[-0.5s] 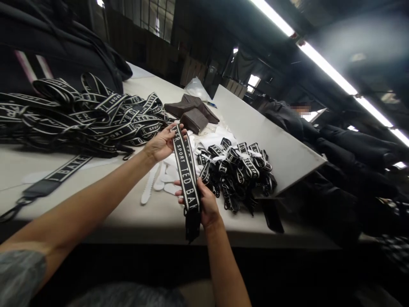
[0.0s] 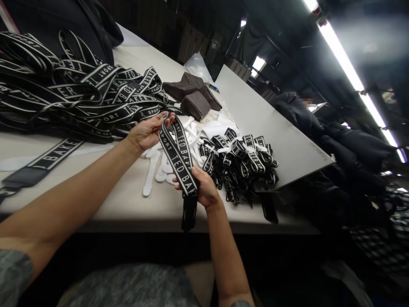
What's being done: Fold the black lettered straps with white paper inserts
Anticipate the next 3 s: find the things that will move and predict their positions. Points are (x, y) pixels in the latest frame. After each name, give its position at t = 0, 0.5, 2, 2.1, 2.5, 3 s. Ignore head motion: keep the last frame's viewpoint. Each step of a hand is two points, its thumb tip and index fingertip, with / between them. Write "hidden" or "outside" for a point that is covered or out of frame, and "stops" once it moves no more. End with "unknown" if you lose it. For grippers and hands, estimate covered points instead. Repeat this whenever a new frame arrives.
black lettered strap: (181, 166) (196, 158) (268, 261) (284, 252) (259, 220) (242, 224)
left hand: (165, 118)/(168, 112) (214, 145)/(222, 130) unknown
right hand: (191, 166)/(182, 168) (222, 178)/(213, 173) (284, 241)/(279, 230) (305, 239)/(303, 223) (287, 206)/(288, 194) (247, 217)/(258, 209)

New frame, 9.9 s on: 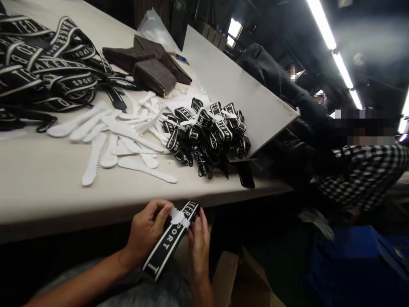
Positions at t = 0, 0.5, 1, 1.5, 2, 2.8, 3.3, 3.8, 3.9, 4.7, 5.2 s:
black lettered strap: (171, 239) (198, 228) (262, 116) (240, 114) stops
black lettered strap: hidden hidden hidden hidden hidden hidden (88, 223) (180, 213) (183, 201) (184, 217) (168, 193)
white paper insert: (180, 217) (197, 245) (261, 121) hidden hidden hidden hidden (238, 107) stops
right hand: (199, 220)/(198, 209) (187, 244)/(182, 230) (253, 106)/(269, 94) (64, 103)/(56, 88) unknown

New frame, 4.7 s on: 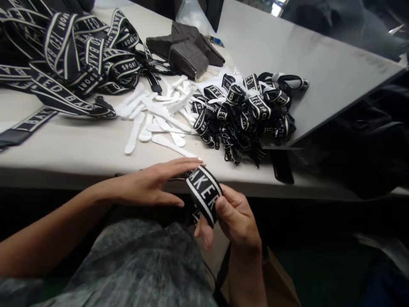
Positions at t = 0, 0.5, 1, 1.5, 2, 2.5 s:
black lettered strap: (204, 193) (190, 165) (193, 144) (166, 182) (169, 168) (185, 166)
left hand: (185, 201)/(197, 175) (176, 171)/(198, 188) (188, 188)/(196, 190) (158, 153)/(169, 160) (175, 143)/(186, 154) (187, 126)/(193, 147)
right hand: (222, 198)/(203, 204) (196, 129)/(196, 122) (196, 97)/(193, 93) (185, 216)/(179, 215) (177, 183)/(173, 186) (185, 176)/(175, 182)

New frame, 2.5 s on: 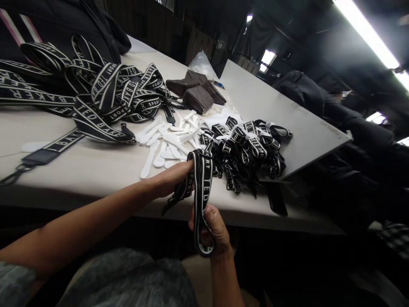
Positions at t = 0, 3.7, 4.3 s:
black lettered strap: (201, 196) (121, 154) (182, 156)
white paper insert: hidden (167, 137) (201, 158)
left hand: (205, 161)/(207, 178) (130, 152)/(140, 153) (185, 157)/(182, 158)
right hand: (204, 206)/(191, 210) (167, 143)/(163, 148) (197, 150)/(196, 156)

